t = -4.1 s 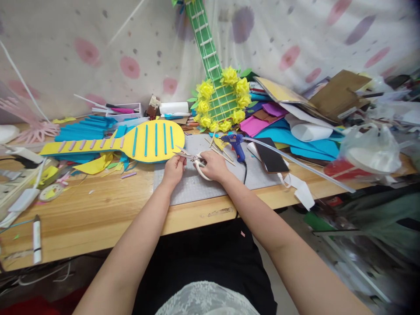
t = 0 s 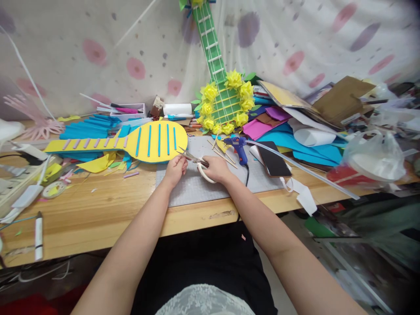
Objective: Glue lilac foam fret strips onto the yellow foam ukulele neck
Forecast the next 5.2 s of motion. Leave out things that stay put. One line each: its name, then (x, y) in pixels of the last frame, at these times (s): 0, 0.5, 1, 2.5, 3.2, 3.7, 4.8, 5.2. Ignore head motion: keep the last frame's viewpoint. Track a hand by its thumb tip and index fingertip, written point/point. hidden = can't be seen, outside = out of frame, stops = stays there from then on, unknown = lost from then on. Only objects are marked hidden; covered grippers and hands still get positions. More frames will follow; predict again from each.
right hand: (199, 167)/(204, 168) (198, 166)/(203, 168) (200, 165)/(204, 165) (197, 161)/(202, 161) (192, 163)/(200, 160) stops

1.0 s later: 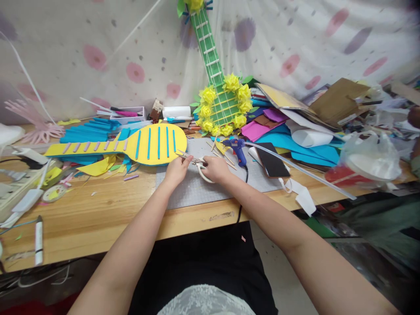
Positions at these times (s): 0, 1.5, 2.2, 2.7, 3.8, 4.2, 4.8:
right hand: (200, 167)/(204, 167) (196, 163)/(201, 163) (191, 165)/(199, 162) (196, 165)/(200, 163) (197, 164)/(200, 160) (196, 164)/(199, 160) (198, 166)/(201, 163)

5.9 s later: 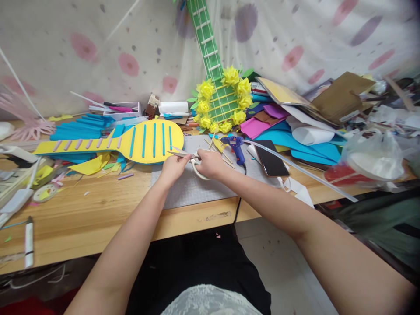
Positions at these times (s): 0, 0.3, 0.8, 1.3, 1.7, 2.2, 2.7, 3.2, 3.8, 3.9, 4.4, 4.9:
white-handled scissors: (193, 158) (194, 157) (199, 155) (200, 159) (195, 158) (194, 159) (194, 157) (202, 150) (200, 158) (199, 159) (199, 158) (198, 155)
left hand: (190, 155)/(188, 163) (192, 154)/(191, 161) (195, 150)/(194, 156) (187, 153)/(187, 155) (188, 156)/(188, 160) (188, 154)/(188, 159) (189, 153)/(189, 161) (188, 152)/(190, 157) (189, 156)/(189, 162) (188, 156)/(188, 163) (186, 157)/(186, 164) (187, 155)/(190, 158)
right hand: (194, 162)/(198, 158) (196, 161)/(199, 156) (199, 160)/(203, 159) (197, 166)/(202, 162) (190, 164)/(198, 158) (195, 162)/(200, 160) (194, 161)/(198, 157) (203, 155)/(208, 154) (200, 163)/(205, 160) (200, 163)/(205, 160) (198, 163)/(203, 160) (198, 160)/(203, 159)

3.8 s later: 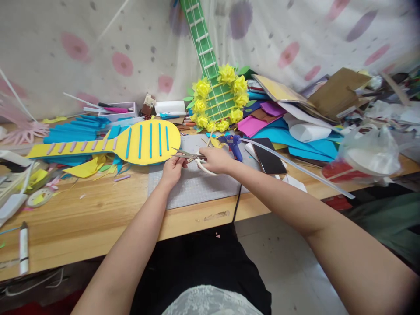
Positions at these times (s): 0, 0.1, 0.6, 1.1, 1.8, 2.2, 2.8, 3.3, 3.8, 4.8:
white-handled scissors: (197, 158) (197, 159) (196, 158) (195, 155) (196, 157) (196, 158) (203, 153) (205, 151) (196, 159) (197, 159)
left hand: (186, 156)/(186, 162) (185, 156)/(185, 163) (183, 157)/(183, 164) (184, 155)/(187, 159) (187, 155)/(185, 166) (187, 156)/(188, 162) (182, 155)/(183, 154) (180, 154)/(181, 155) (181, 156)/(179, 157) (183, 157)/(183, 159)

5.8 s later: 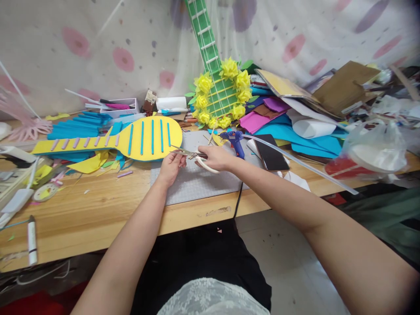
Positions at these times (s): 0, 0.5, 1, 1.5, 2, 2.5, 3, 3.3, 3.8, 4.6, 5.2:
white-handled scissors: (197, 157) (203, 151) (199, 157) (198, 158) (201, 157) (199, 157) (206, 147) (203, 150) (205, 149) (207, 148) (200, 157)
short thin wooden stick: (181, 153) (183, 151) (182, 154) (182, 156) (184, 154) (183, 155) (184, 156) (183, 166) hidden hidden hidden
short thin wooden stick: (192, 157) (192, 157) (192, 157) (192, 157) (192, 157) (192, 157) (192, 157) (192, 157) (194, 157) (193, 150) (182, 154)
left hand: (184, 152)/(182, 159) (184, 151)/(185, 154) (187, 155)/(183, 155) (188, 155)/(183, 157) (188, 155)/(186, 155) (187, 155)/(185, 157) (185, 157)/(185, 155) (184, 166)/(185, 166) (190, 154)/(191, 155) (192, 152)/(192, 151) (184, 153)/(183, 152)
right hand: (197, 162)/(201, 159) (199, 157)/(205, 157) (200, 161)/(204, 157) (199, 163)/(204, 159) (202, 162)/(207, 160) (200, 162)/(206, 160) (202, 151)/(206, 153) (202, 153)/(206, 154) (204, 152)/(208, 153) (205, 151)/(209, 153) (199, 162)/(204, 160)

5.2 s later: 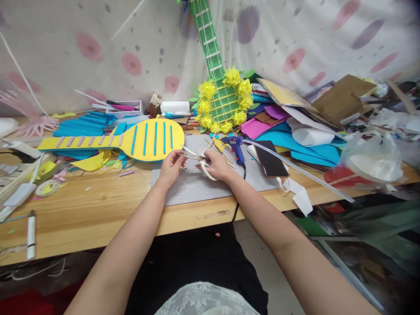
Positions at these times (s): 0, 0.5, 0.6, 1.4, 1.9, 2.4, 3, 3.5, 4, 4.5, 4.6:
left hand: (186, 155)/(185, 154) (186, 157)/(184, 157) (186, 157)/(184, 157) (187, 150)/(187, 151) (189, 149)/(187, 153) (187, 150)/(185, 155) (183, 148)/(180, 157) (185, 150)/(180, 159) (182, 146)/(181, 159) (185, 153)/(178, 162) (185, 154)/(178, 161)

